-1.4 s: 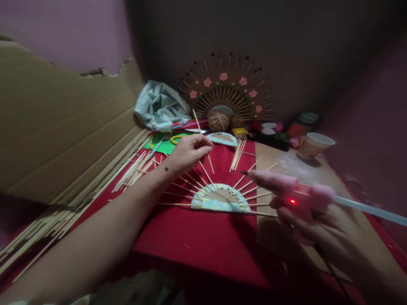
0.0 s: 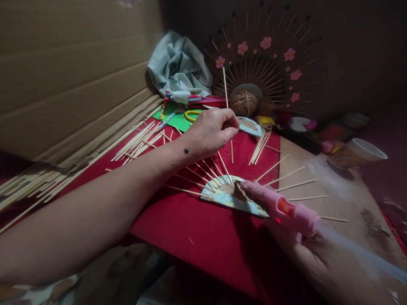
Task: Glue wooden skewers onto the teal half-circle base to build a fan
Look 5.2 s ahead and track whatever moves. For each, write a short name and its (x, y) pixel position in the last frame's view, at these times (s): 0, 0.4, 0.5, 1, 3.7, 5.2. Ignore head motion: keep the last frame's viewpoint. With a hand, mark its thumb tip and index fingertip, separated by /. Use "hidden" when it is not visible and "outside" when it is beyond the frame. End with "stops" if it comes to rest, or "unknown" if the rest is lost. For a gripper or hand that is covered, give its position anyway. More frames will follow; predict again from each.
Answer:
pink hot glue gun: (289, 212) (285, 206) (289, 212) (290, 212) (302, 216) hidden
wooden skewer: (228, 115) (228, 114) (228, 114) (228, 114) (227, 136) (230, 143)
left hand: (234, 130)/(238, 133) (234, 130)/(239, 134) (234, 131)/(239, 134) (235, 132)/(239, 135) (230, 147)/(234, 148) (234, 156)/(237, 156)
right hand: (269, 218)/(248, 186) (268, 212)/(248, 184) (267, 217)/(247, 186) (269, 218)/(250, 186) (284, 225)/(262, 188) unknown

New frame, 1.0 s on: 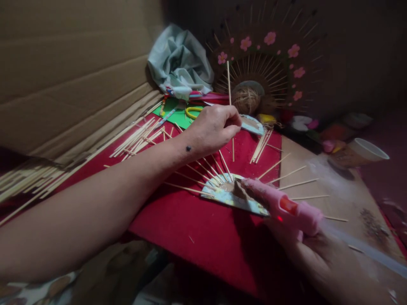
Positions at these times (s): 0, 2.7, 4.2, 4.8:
pink hot glue gun: (291, 211) (298, 215) hidden (398, 234)
wooden skewer: (231, 111) (229, 133) (232, 141) (231, 147)
left hand: (237, 129)/(241, 132) (232, 145)/(235, 146) (235, 154)/(238, 155) (235, 156)/(234, 157)
right hand: (271, 217)/(252, 185) (286, 224)/(264, 186) unknown

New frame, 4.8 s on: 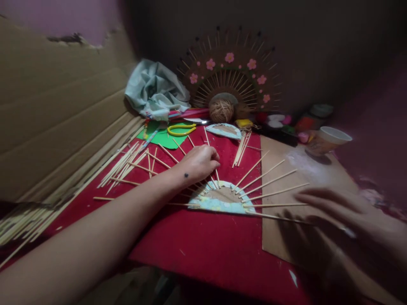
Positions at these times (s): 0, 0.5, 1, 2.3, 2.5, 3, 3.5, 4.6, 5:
left hand: (218, 164)/(218, 165) (218, 164)/(218, 165) (197, 135)/(200, 137) (192, 140)/(194, 142) (189, 135)/(191, 137) (219, 169)/(218, 170) (220, 176)/(218, 177) stops
right hand: (302, 213)/(274, 201) (228, 196)/(223, 190) (228, 190)/(223, 189) (228, 175)/(212, 177) (232, 182)/(218, 184) (257, 188)/(241, 192) (243, 194)/(228, 194) (227, 188)/(221, 194) (239, 175)/(231, 176)

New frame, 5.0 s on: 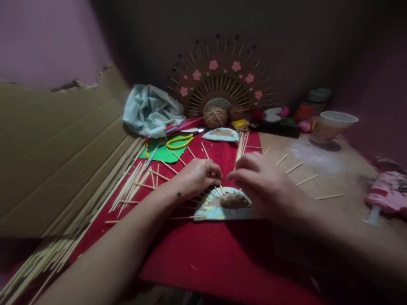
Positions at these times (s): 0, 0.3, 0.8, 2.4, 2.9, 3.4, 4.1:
pink hot glue gun: (389, 193) (389, 193) (389, 193) (389, 193) (362, 194) (322, 195) (285, 198)
wooden skewer: hidden hidden hidden (232, 141) (218, 121) (214, 133) (217, 130)
left hand: (221, 182)/(221, 182) (217, 173)/(217, 173) (243, 157)/(238, 160) (235, 167)/(230, 169) (228, 149)/(223, 149) (222, 151)/(218, 157) (220, 157)/(219, 162)
right hand: (237, 180)/(230, 182) (300, 150)/(309, 156) (336, 139)/(336, 155) outside unknown

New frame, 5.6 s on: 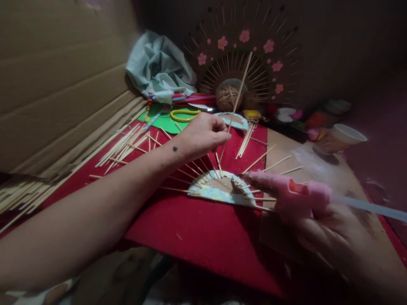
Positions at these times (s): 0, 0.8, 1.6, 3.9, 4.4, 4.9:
pink hot glue gun: (298, 195) (286, 195) (284, 194) hidden (389, 226) (389, 226)
wooden skewer: (235, 108) (237, 107) (236, 107) (245, 152) stops
left hand: (228, 139)/(224, 145) (228, 140)/(224, 146) (226, 141)/(225, 145) (244, 159)/(242, 162) (245, 160)/(243, 164) (237, 165)/(231, 167)
right hand: (281, 199)/(256, 179) (274, 202)/(250, 181) (273, 208)/(251, 182) unknown

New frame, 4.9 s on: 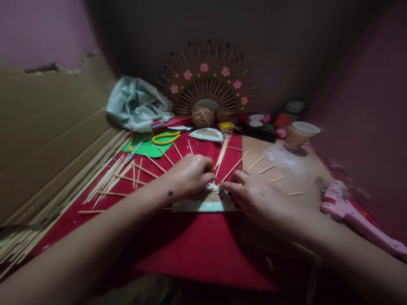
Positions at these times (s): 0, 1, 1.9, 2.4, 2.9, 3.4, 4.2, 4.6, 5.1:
left hand: (214, 176)/(210, 179) (211, 184)/(211, 186) (213, 182)/(209, 189) (212, 184)/(210, 190) (204, 193)/(206, 193) (206, 199)/(210, 195) (207, 201)/(212, 196) (208, 200)/(212, 195) (204, 192)/(210, 190)
right hand: (233, 193)/(221, 191) (214, 177)/(217, 178) (217, 177)/(220, 180) (218, 189)/(213, 185) (226, 188)/(213, 183) (223, 191)/(214, 189) (219, 190)/(214, 190) (221, 190)/(214, 190) (228, 187)/(214, 182)

